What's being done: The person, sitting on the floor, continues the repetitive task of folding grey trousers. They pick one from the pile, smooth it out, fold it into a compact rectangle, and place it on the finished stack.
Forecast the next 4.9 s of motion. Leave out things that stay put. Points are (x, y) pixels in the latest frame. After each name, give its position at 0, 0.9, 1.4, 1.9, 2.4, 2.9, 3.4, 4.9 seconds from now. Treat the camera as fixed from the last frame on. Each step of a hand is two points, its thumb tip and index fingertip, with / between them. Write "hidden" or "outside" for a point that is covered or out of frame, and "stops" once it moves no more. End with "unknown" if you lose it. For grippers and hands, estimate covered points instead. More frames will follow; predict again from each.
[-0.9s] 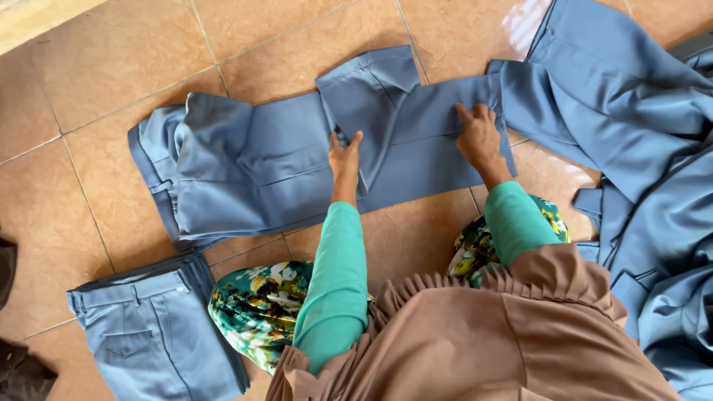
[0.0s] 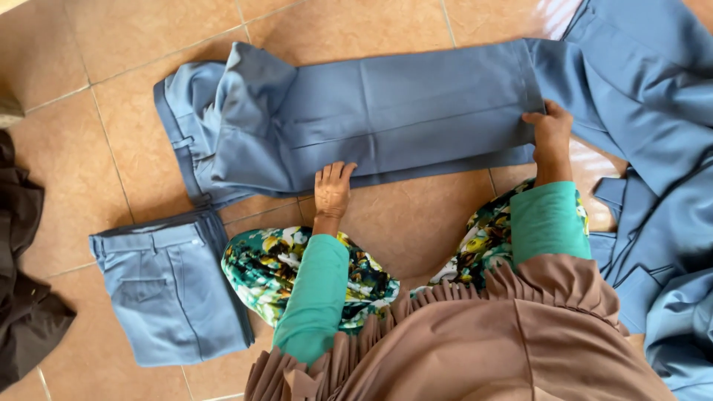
blue-grey trousers: (338, 123) (337, 124) (338, 124) (341, 126) (344, 128) (347, 121) (376, 122) (363, 120)
left hand: (345, 174)/(355, 164) (340, 187)/(350, 173) (346, 188)/(355, 171) (407, 125)/(407, 103) (407, 123)/(401, 97) (369, 141)/(356, 121) (429, 148)/(416, 126) (412, 147)/(407, 123)
right hand: (521, 115)/(532, 98) (528, 135)/(529, 121) (536, 131)/(539, 119) (440, 124)/(445, 101) (459, 117)/(466, 95) (519, 122)/(546, 117) (600, 55)/(608, 28) (419, 125)/(426, 101)

